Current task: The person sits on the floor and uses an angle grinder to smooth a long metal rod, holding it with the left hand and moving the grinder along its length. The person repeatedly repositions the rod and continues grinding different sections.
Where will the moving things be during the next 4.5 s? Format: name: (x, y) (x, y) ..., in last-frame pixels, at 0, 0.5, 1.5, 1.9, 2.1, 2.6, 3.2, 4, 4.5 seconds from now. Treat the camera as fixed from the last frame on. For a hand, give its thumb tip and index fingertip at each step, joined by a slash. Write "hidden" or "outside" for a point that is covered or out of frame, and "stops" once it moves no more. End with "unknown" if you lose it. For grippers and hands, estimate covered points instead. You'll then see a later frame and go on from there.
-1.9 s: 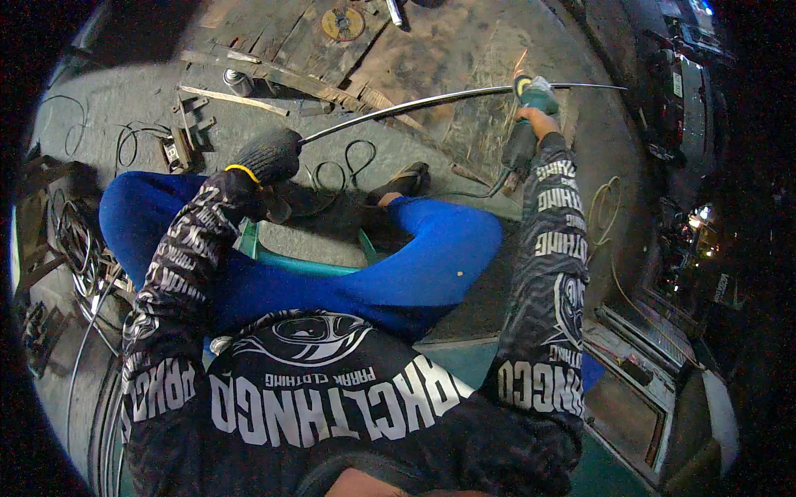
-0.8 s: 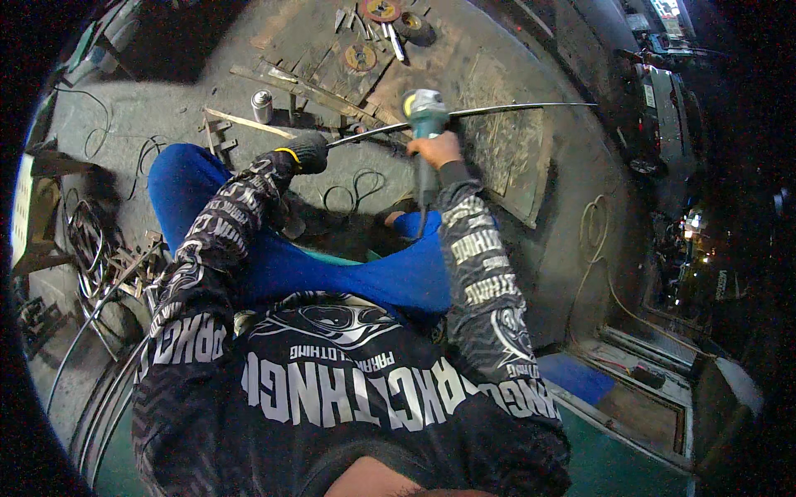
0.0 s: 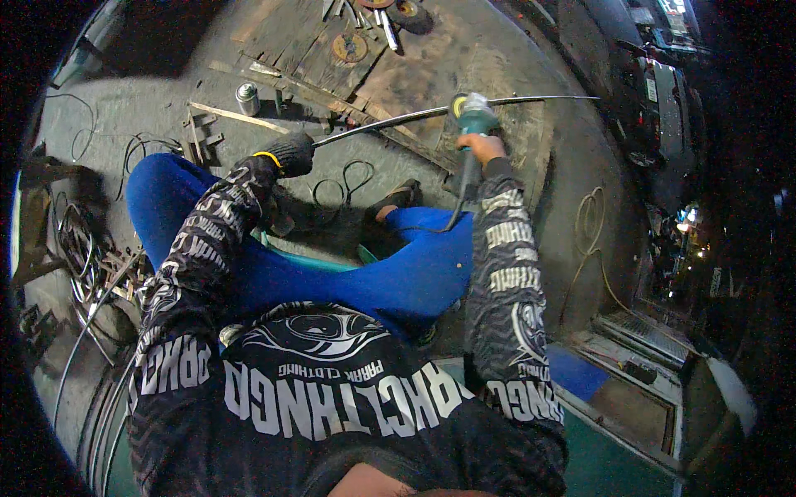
teal angle grinder: (474, 132) (515, 127) (413, 155) (484, 133) (510, 129) (511, 122) (408, 161) (480, 135) (532, 118)
long metal rod: (450, 108) (442, 113) (445, 125) (445, 115) (444, 109) (451, 107) (453, 127) (449, 114) (450, 101)
left hand: (303, 163)/(299, 159) (304, 168)/(303, 165) (294, 161)/(299, 154) (297, 153)/(301, 148) (303, 148)/(305, 144) (321, 141)/(308, 147) (308, 163)/(306, 162) (312, 154)/(306, 154) (317, 145)/(315, 141)
right hand: (457, 147)/(464, 142) (503, 125)/(502, 126) (397, 172)/(423, 164) (467, 147)/(475, 143) (496, 131)/(498, 131) (498, 128)/(496, 124) (393, 178)/(414, 169) (464, 143)/(478, 145) (523, 114)/(518, 117)

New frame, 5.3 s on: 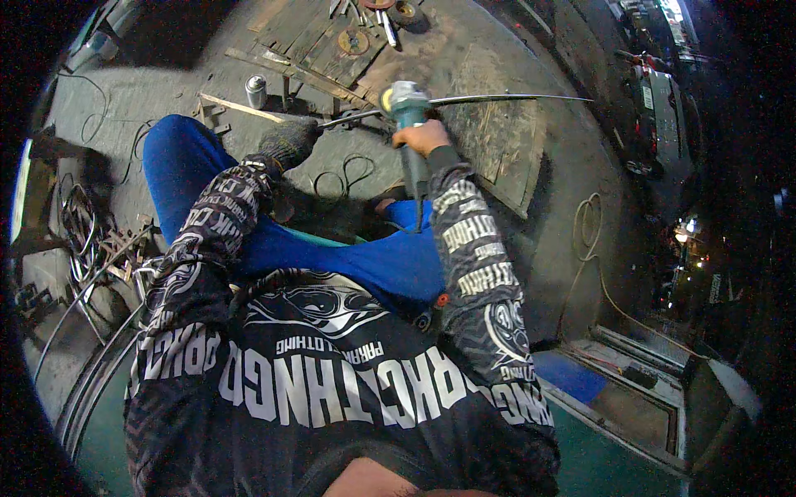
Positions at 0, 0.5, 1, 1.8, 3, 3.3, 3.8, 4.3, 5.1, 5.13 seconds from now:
teal angle grinder: (410, 127) (416, 129) (505, 111) (459, 113) (496, 112) (519, 104) (493, 105) (391, 120) (508, 114) (515, 112)
long metal rod: (448, 99) (448, 99) (447, 96) (452, 99) (451, 95) (446, 93) (448, 96) (465, 99) (474, 97) (474, 96)
right hand: (396, 140)/(417, 135) (400, 144)/(423, 140) (497, 115)/(493, 117) (441, 128)/(446, 123) (486, 120)/(477, 119) (510, 103)/(507, 108) (481, 112)/(479, 113) (372, 143)/(397, 134) (495, 127)/(489, 129) (502, 127)/(496, 129)

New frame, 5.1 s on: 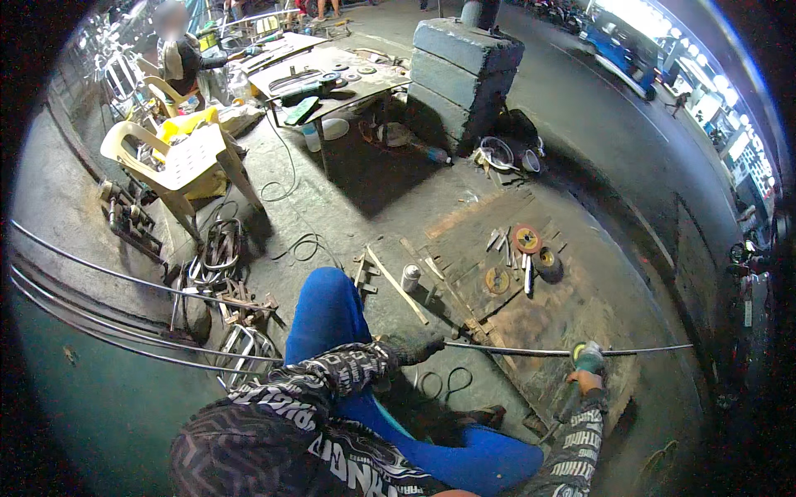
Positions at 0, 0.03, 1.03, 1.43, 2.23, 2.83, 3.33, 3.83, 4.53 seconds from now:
teal angle grinder: (585, 369) (591, 368) (511, 371) (509, 386) (540, 369) (549, 365) (553, 364) (548, 365) (541, 369)
left hand: (438, 347)/(438, 341) (439, 347)/(437, 343) (436, 347)/(435, 344) (437, 356)/(440, 334) (424, 339)/(421, 309) (405, 327)/(419, 290) (403, 325)/(416, 276) (409, 321)/(404, 274) (411, 309)/(417, 283)
right hand: (571, 378)/(566, 379) (576, 379)/(572, 379) (494, 380)/(518, 379) (498, 388)/(510, 384) (538, 365)/(534, 361) (547, 363)/(542, 358) (550, 363)/(545, 359) (547, 363)/(541, 359) (543, 364)/(536, 361)

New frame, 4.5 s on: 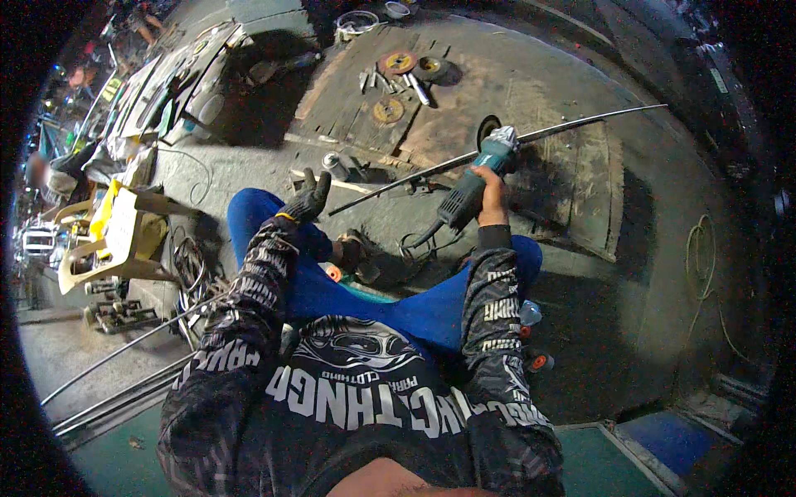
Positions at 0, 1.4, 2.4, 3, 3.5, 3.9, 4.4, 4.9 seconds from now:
teal angle grinder: (481, 173) (477, 173) (476, 174) (479, 178) (477, 178) (481, 174) (481, 171) (479, 197)
long metal rod: (495, 148) (495, 148) (495, 148) (495, 148) (514, 143) (519, 147) (520, 141) (512, 145)
left hand: (327, 196)/(319, 171) (338, 205)/(318, 172) (336, 190)/(306, 165) (343, 202)/(330, 177) (350, 217)/(357, 198) (358, 218)/(359, 197) (363, 203)/(358, 201) (358, 217)/(359, 214)
right hand: (477, 167)/(471, 168) (475, 167)/(471, 169) (473, 168)/(471, 168) (475, 175)/(471, 173) (476, 172)/(470, 174) (478, 171)/(473, 173) (480, 168)/(473, 169) (476, 200)/(466, 198)

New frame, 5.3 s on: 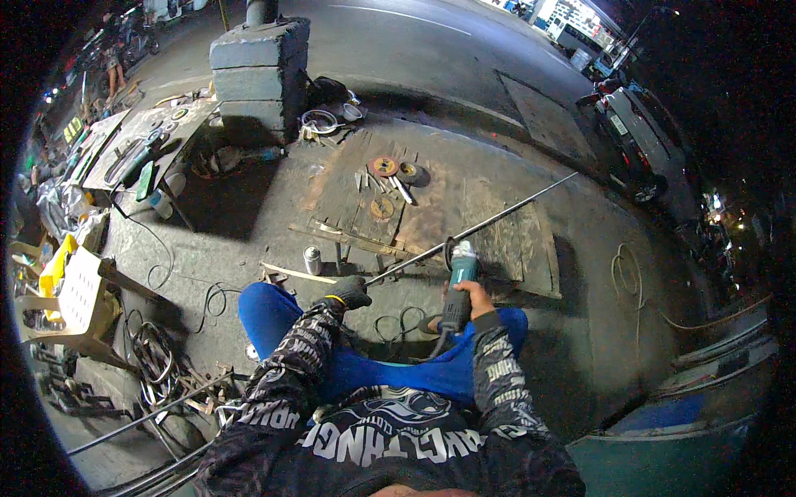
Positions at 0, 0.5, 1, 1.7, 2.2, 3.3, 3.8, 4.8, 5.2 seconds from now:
teal angle grinder: (461, 281) (434, 274) (424, 281) (494, 239) (520, 215) (424, 267) (495, 240) (485, 225) (454, 265)
long metal rod: (470, 232) (467, 229) (468, 232) (467, 220) (479, 216) (468, 228) (468, 228) (501, 211) (473, 241)
left hand: (368, 303)/(359, 293) (370, 301)/(358, 292) (370, 298)/(359, 293) (374, 283)/(362, 289) (375, 285)/(362, 292) (375, 284)/(364, 289) (375, 288)/(363, 292) (376, 283)/(367, 287) (382, 290)/(376, 292)
right hand: (458, 285)/(451, 284) (428, 289)/(439, 285) (418, 300)/(433, 288) (489, 259)/(493, 253) (513, 235)/(512, 232) (425, 290)/(436, 275) (488, 261)/(492, 254) (477, 238)/(479, 234) (445, 283)/(451, 277)

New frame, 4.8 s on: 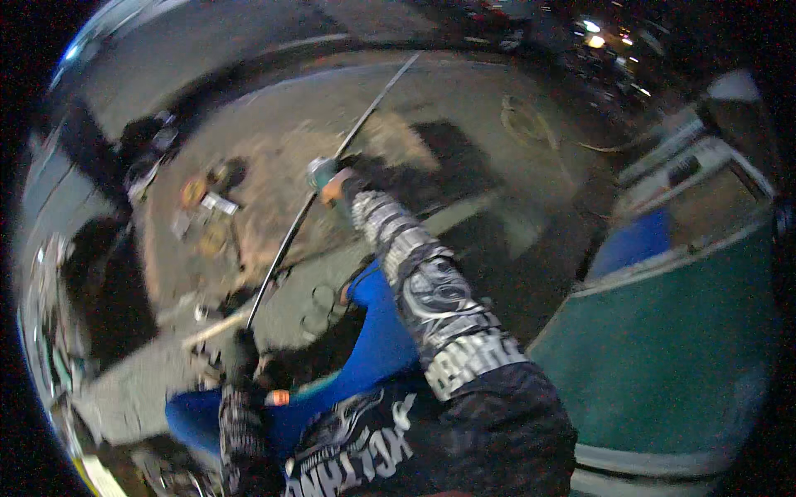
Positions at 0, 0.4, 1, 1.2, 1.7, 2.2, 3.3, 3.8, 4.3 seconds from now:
teal angle grinder: (330, 184) (310, 260) (290, 300) (309, 258) (369, 168) (373, 142) (291, 303) (287, 303) (330, 238)
long metal rod: (330, 166) (314, 224) (313, 226) (309, 216) (310, 205) (307, 201) (311, 240) (311, 227) (307, 222)
left hand: (246, 326)/(244, 330) (256, 330)/(254, 331) (259, 329)/(257, 331) (257, 325)/(256, 330) (259, 330)/(254, 327) (257, 327)/(254, 322) (258, 341)/(257, 337) (257, 332)/(255, 332) (257, 332)/(254, 332)
right hand: (326, 206)/(330, 196) (310, 287)/(317, 271) (298, 322)/(304, 294) (314, 282)/(327, 257) (367, 187)/(368, 187) (372, 156)/(375, 158) (293, 327)/(305, 301) (291, 328)/(301, 298) (328, 260)/(344, 247)

